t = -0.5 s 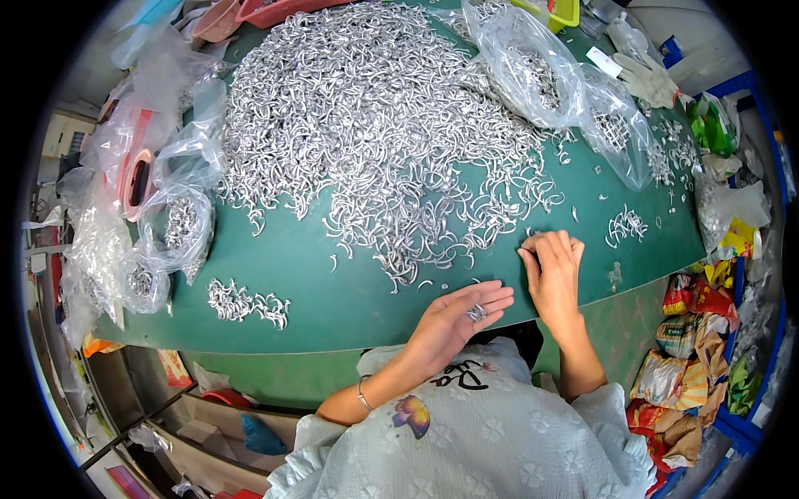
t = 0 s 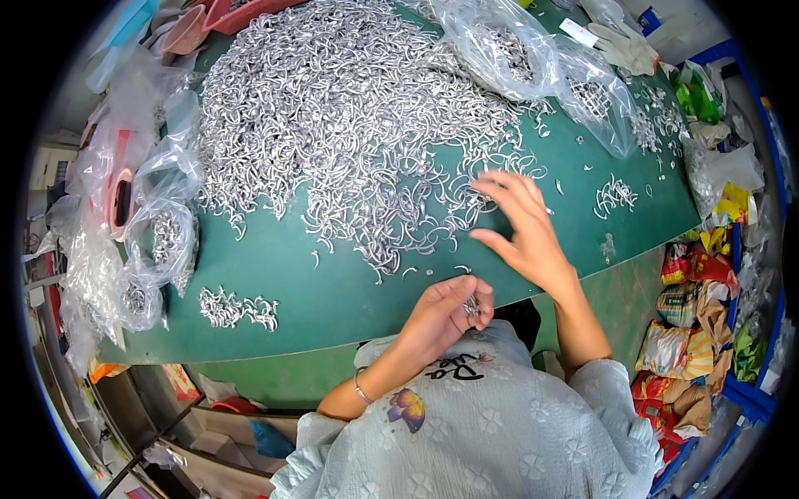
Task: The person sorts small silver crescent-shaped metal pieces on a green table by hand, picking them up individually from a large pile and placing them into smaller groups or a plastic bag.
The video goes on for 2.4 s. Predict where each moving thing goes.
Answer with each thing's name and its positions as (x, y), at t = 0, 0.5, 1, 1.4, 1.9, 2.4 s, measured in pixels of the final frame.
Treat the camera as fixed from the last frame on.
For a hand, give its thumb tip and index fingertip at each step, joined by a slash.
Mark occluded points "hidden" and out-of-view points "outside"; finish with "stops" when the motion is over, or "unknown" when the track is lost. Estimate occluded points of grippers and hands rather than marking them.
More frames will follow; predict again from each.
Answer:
bunch of silver crescent metal pieces: (471, 306) (434, 279) (458, 305) (455, 308) (459, 297) (457, 297)
silver crescent metal piece: hidden hidden (499, 230) (488, 220) (508, 240) (556, 211)
left hand: (467, 281)/(488, 285) (444, 276)/(451, 245) (453, 278)/(478, 275) (456, 281)/(479, 276) (450, 270)/(482, 263) (449, 271)/(480, 265)
right hand: (484, 222)/(485, 199) (530, 184)/(520, 172) (503, 240)/(509, 225) (499, 234)/(505, 228) (514, 241)/(507, 243) (559, 221)/(555, 221)

